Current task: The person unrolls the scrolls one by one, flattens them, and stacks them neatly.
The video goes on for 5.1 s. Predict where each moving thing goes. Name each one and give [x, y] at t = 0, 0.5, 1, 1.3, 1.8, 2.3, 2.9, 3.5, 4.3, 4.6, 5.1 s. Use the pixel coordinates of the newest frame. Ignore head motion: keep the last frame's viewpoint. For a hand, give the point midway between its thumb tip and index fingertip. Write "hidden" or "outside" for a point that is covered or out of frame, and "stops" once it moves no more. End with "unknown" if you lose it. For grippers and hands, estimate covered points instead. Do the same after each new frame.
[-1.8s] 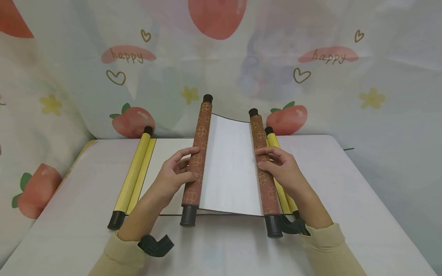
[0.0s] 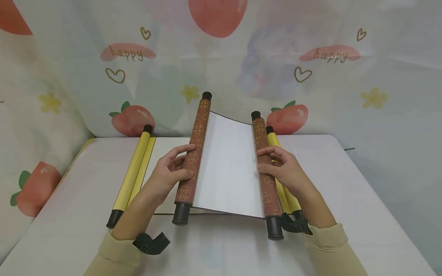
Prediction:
red-brown patterned scroll: [229, 166] [229, 165] [227, 164] [226, 164] [227, 162] [228, 163] [221, 170] [224, 170] stops
left hand: [202, 159] [201, 159] [198, 158] [196, 157] [194, 155] [193, 157] [186, 164] [188, 167] [186, 165] stops

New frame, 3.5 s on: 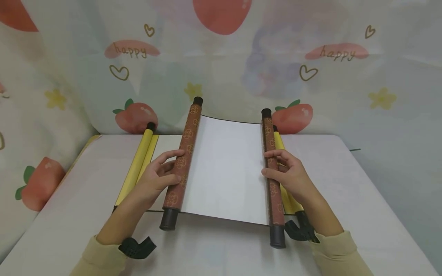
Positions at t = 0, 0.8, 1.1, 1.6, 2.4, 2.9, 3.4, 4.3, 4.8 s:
left hand: [190, 165] [188, 163] [188, 163] [187, 162] [186, 162] [184, 161] [182, 162] [182, 173] [185, 178]
right hand: [271, 163] [274, 160] [274, 161] [278, 159] [279, 160] [280, 159] [281, 158] [278, 160] [286, 161]

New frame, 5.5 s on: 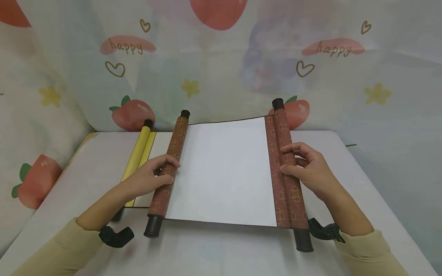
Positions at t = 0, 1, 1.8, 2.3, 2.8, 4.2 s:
right hand: [288, 158] [295, 159] [297, 161] [297, 161] [299, 162] [308, 164]

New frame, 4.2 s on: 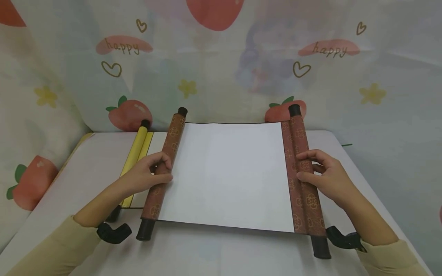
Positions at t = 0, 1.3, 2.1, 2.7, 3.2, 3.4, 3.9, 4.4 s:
left hand: [179, 172] [173, 172] [174, 175] [170, 175] [170, 176] [169, 175] stops
right hand: [304, 165] [304, 164] [307, 167] [309, 168] [310, 168] [311, 168] [314, 169] [317, 169]

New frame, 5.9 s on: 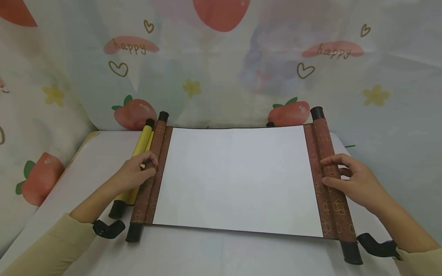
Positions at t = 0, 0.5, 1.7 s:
red-brown patterned scroll: [237, 178] [238, 178] [239, 166]
left hand: [164, 168] [166, 171] [174, 158]
right hand: [329, 170] [329, 170] [316, 155]

